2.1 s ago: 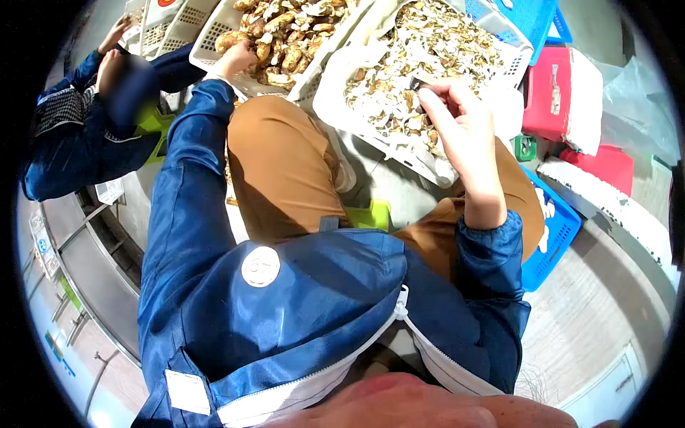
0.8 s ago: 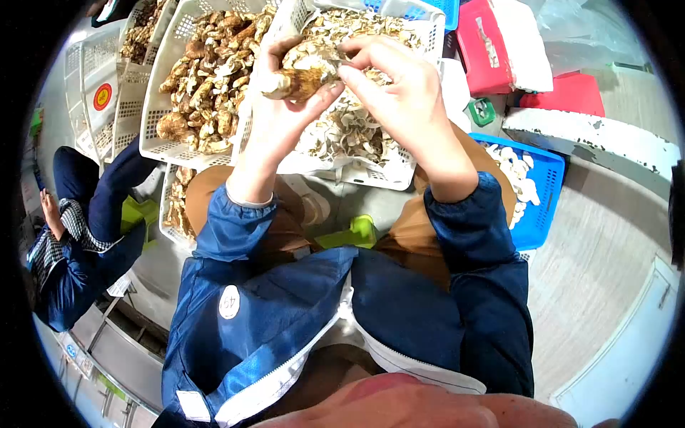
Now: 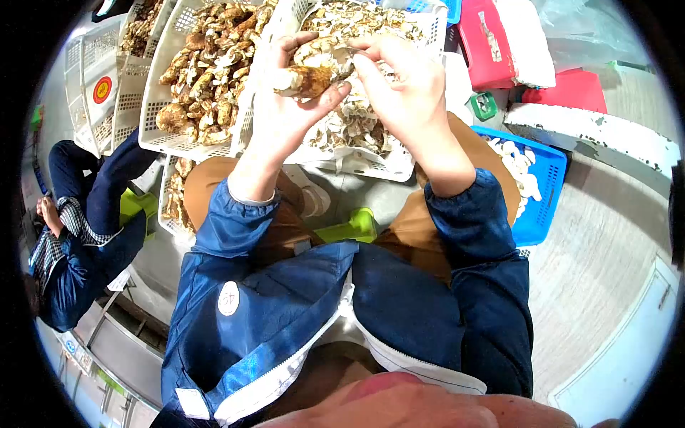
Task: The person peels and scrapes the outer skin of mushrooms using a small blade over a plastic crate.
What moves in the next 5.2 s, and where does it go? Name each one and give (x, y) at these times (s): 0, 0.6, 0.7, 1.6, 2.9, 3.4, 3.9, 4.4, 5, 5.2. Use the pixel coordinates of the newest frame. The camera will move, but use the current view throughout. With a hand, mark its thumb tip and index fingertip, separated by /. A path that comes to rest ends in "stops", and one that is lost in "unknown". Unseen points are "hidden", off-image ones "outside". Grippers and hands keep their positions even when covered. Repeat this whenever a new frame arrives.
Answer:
large mushroom with a thick stem: (312, 73) (301, 67) (296, 67) (320, 68) (303, 69) (328, 81) (309, 78) (281, 68) (289, 68) (301, 78)
small metal blade: (349, 55) (380, 51) (384, 48) (347, 70) (354, 64) (359, 69) (364, 74) (347, 70) (381, 53) (365, 61)
left hand: (344, 89)/(308, 38) (279, 80)/(311, 34) (264, 80)/(309, 29) (340, 89)/(313, 49) (308, 89)/(306, 40) (326, 98)/(326, 49) (308, 100)/(312, 45) (255, 85)/(282, 44) (267, 86)/(291, 46) (299, 99)/(304, 51)
right hand: (362, 61)/(365, 57) (381, 55)/(387, 58) (386, 53)/(395, 56) (356, 77)/(360, 68) (360, 76)/(369, 71) (353, 88)/(356, 78) (375, 71)/(381, 77) (360, 75)/(368, 75) (375, 68)/(381, 69) (373, 68)/(384, 68)

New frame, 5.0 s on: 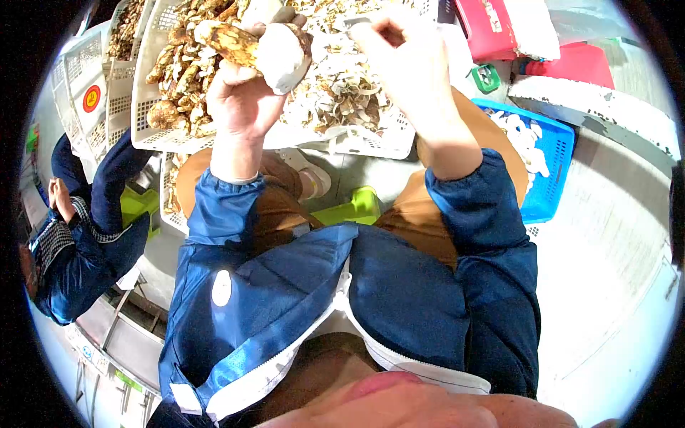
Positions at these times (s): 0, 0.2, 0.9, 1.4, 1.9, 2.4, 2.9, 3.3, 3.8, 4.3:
large mushroom with a thick stem: (260, 51) (269, 59) (304, 60) (322, 65) (320, 75) (255, 50) (271, 54) (272, 54) stops
small metal blade: (358, 22) (337, 32) (323, 47) (330, 42) (356, 37) (351, 34) (333, 37) (334, 36) (334, 38) (345, 28)
left hand: (238, 72)/(261, 28) (271, 82)/(269, 32) (307, 61)/(295, 30) (309, 70)/(307, 40) (314, 75)/(299, 44) (252, 64)/(287, 27) (279, 65)/(289, 34) (286, 64)/(284, 29) (275, 66)/(299, 41) (287, 68)/(300, 34)
right hand: (351, 39)/(359, 40) (347, 39)/(360, 39) (334, 54)/(345, 52) (342, 51)/(352, 46) (356, 38)/(360, 39) (360, 34)/(372, 33) (334, 45)/(338, 45) (337, 45)/(344, 46) (338, 48)/(341, 49) (346, 34)/(354, 35)

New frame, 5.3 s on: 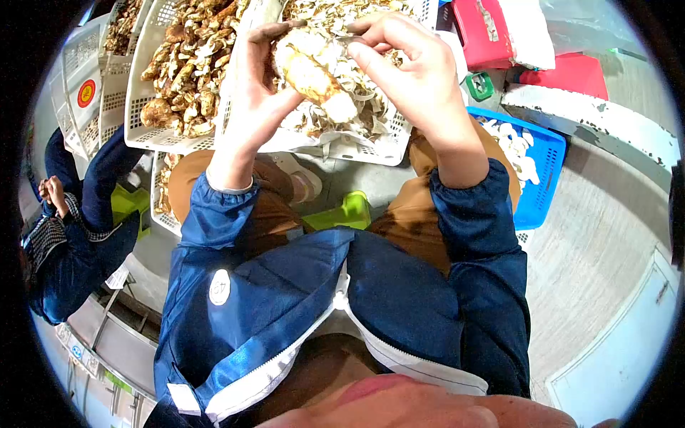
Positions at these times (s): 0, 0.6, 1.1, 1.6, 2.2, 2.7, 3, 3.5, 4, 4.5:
large mushroom with a thick stem: (308, 73) (326, 84) (308, 99) (319, 76) (326, 88) (320, 88) (308, 88) (305, 79) (307, 74) (307, 80)
small metal blade: (349, 42) (337, 59) (383, 45) (354, 54) (344, 61) (342, 61) (379, 43) (353, 56) (350, 64) (389, 37)
left hand: (315, 80)/(287, 26) (310, 87)/(316, 41) (315, 109)/(302, 31) (303, 81)/(310, 37) (320, 91)/(319, 42) (335, 89)/(321, 51) (297, 101)/(313, 39) (288, 88)/(302, 31) (296, 95)/(306, 29) (288, 101)/(324, 32)
right hand: (357, 48)/(365, 41) (345, 65)/(356, 63) (386, 49)/(393, 50) (362, 63)/(368, 61) (353, 65)/(360, 58) (350, 66)/(351, 60) (382, 50)/(389, 50) (357, 66)/(366, 62) (360, 72)/(361, 70) (392, 47)/(398, 53)

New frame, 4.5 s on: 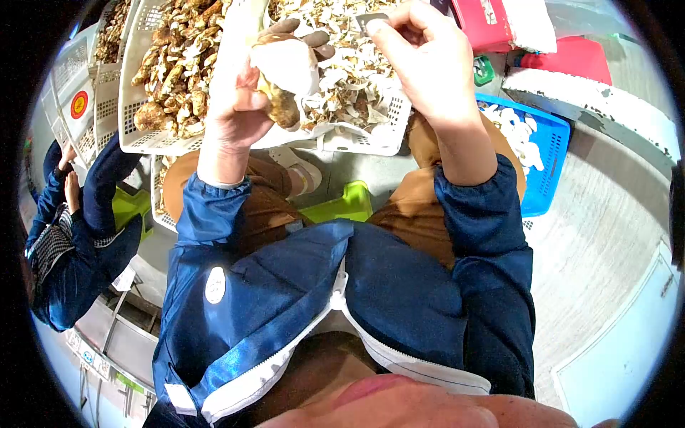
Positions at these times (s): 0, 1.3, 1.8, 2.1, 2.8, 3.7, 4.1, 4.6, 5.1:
large mushroom with a thick stem: (285, 75) (293, 69) (296, 69) (298, 69) (296, 60) (301, 79) (306, 77) (311, 62) (315, 66)
small metal blade: (369, 21) (313, 55) (318, 57) (321, 52) (350, 36) (318, 60) (375, 30) (346, 56) (393, 15)
left hand: (263, 100)/(301, 22) (306, 81)/(288, 37) (310, 85)/(291, 37) (311, 87)/(296, 39) (311, 76)/(287, 29) (308, 92)/(301, 49) (319, 106)/(313, 38) (304, 87)/(309, 32) (309, 93)/(312, 57)
right hand: (373, 32)/(381, 38) (324, 69)/(320, 52) (324, 65)/(326, 55) (328, 58)/(332, 52) (359, 39)/(367, 37) (328, 66)/(328, 60) (371, 35)/(381, 33) (355, 65)/(366, 53) (394, 26)/(402, 26)

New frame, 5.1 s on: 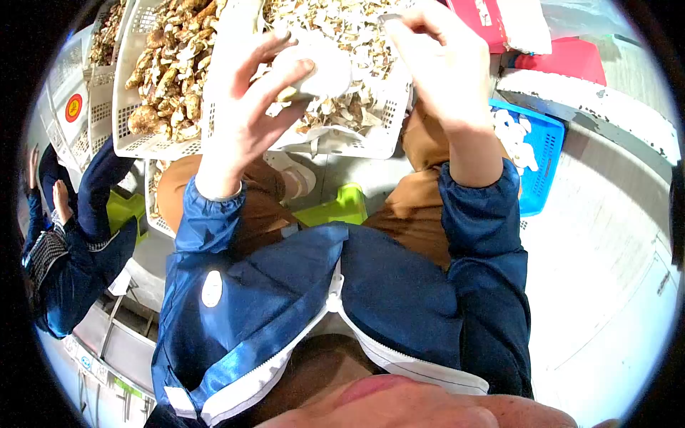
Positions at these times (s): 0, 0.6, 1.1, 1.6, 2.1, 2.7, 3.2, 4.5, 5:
large mushroom with a thick stem: (310, 72) (328, 92) (254, 55) (268, 46) (289, 58) (277, 48) (293, 54) (304, 60) (306, 65)
small metal blade: (390, 19) (377, 54) (293, 80) (312, 36) (295, 68) (393, 3) (307, 46) (360, 10) (349, 24)
left hand: (304, 99)/(307, 63) (322, 109)/(327, 103) (221, 46)/(239, 27) (203, 52)/(248, 18) (259, 58)/(281, 38) (223, 52)/(271, 30) (243, 58)/(291, 39) (275, 74)/(292, 41) (288, 80)/(296, 40)
right hand: (390, 31)/(398, 31) (378, 62)/(389, 63) (299, 81)/(307, 86) (319, 39)/(326, 40) (306, 73)/(315, 63) (399, 5)/(403, 4) (316, 54)/(322, 50) (354, 26)/(357, 27) (358, 29)/(361, 27)

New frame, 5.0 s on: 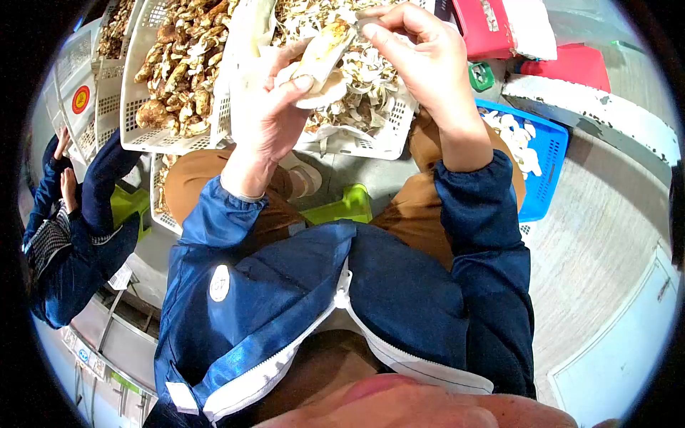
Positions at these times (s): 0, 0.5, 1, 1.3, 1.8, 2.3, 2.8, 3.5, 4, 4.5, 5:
large mushroom with a thick stem: (321, 64) (299, 55) (310, 62) (318, 62) (321, 64) (325, 61) (316, 62) (312, 65) (313, 71) (309, 67) (316, 67)
small metal blade: (365, 26) (336, 42) (324, 63) (340, 46) (338, 54) (335, 50) (361, 33) (397, 14) (329, 80) (331, 58) (333, 61)
left hand: (304, 78)/(311, 39) (256, 60)/(300, 40) (286, 62)/(305, 35) (288, 68)/(310, 47) (295, 67)/(315, 36) (308, 68)/(310, 36) (286, 66)/(311, 36) (284, 65)/(314, 39) (289, 67)/(320, 40) (276, 58)/(306, 33) (295, 62)/(317, 40)
right hand: (374, 31)/(377, 29) (344, 52)/(346, 47) (341, 68)/(341, 61) (344, 51)/(348, 47) (345, 62)/(350, 57) (346, 58)/(350, 53) (427, 10)/(431, 8) (402, 19)/(402, 22) (348, 84)/(345, 75) (341, 66)/(347, 60) (353, 65)/(353, 59)

